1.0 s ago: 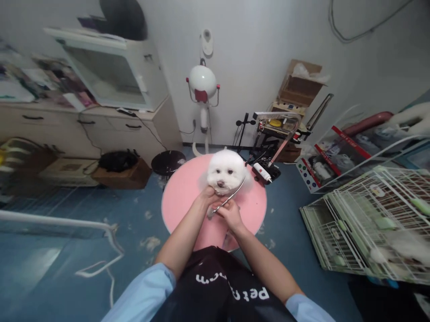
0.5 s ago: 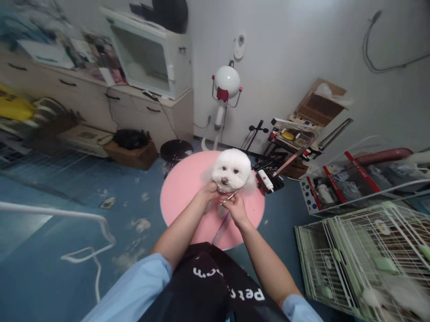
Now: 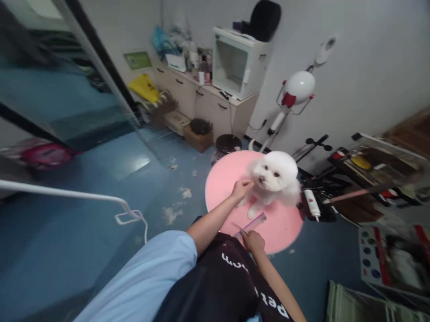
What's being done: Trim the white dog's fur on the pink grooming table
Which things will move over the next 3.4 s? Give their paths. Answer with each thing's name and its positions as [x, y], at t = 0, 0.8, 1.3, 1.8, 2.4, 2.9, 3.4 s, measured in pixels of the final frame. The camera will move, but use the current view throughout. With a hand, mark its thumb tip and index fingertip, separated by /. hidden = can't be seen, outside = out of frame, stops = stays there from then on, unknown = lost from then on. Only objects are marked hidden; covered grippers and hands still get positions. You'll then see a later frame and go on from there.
silver grooming scissors: [241, 229] [248, 225] [268, 262] [274, 238] [270, 220] [271, 207] [275, 196]
purple metal comb: [253, 224] [262, 222] [288, 228] [263, 217] hidden hidden hidden
fluffy white dog: [274, 180] [270, 181] [269, 182] [269, 183] [271, 179] [267, 177] [266, 175]
left hand: [253, 183]/[253, 183] [253, 190]/[253, 192] unknown
right hand: [243, 230]/[248, 237] [252, 237]/[254, 234] [278, 245]/[274, 238] [278, 216]/[275, 217] [281, 208]/[277, 209] [279, 198]/[278, 201] [275, 196]/[274, 200]

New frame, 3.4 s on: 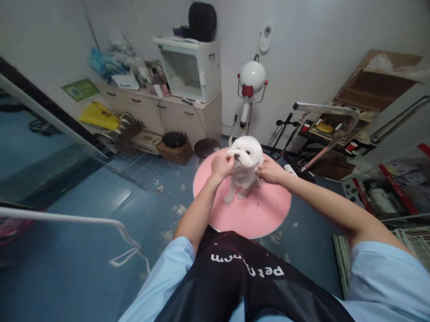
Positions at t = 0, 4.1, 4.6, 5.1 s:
silver grooming scissors: [259, 179] [266, 226] [259, 210] [251, 193]
purple metal comb: hidden [262, 212] [252, 204] [240, 195]
left hand: [231, 159]/[231, 164] [248, 177]/[246, 181] [259, 154]/[264, 153] [244, 162]/[238, 165]
right hand: [259, 179]/[259, 183] [266, 230]/[263, 231] unknown

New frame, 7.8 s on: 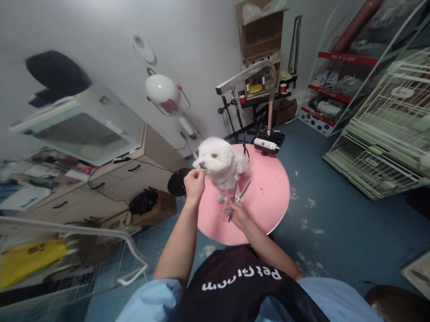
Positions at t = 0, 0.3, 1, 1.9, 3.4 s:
silver grooming scissors: [241, 196] [259, 203] [238, 189] [238, 182] [226, 205]
purple metal comb: [232, 200] [257, 202] stops
fluffy white dog: [222, 165] [224, 164] [219, 159] [224, 159] [231, 156]
left hand: [204, 171]/[204, 177] [208, 171]/[206, 178] [203, 170]/[203, 176] [206, 173]/[204, 180] [216, 167]/[215, 174]
right hand: [230, 198]/[232, 202] [253, 207]/[253, 213] [240, 196]/[238, 190] [247, 190]/[243, 188] [225, 211]/[222, 205]

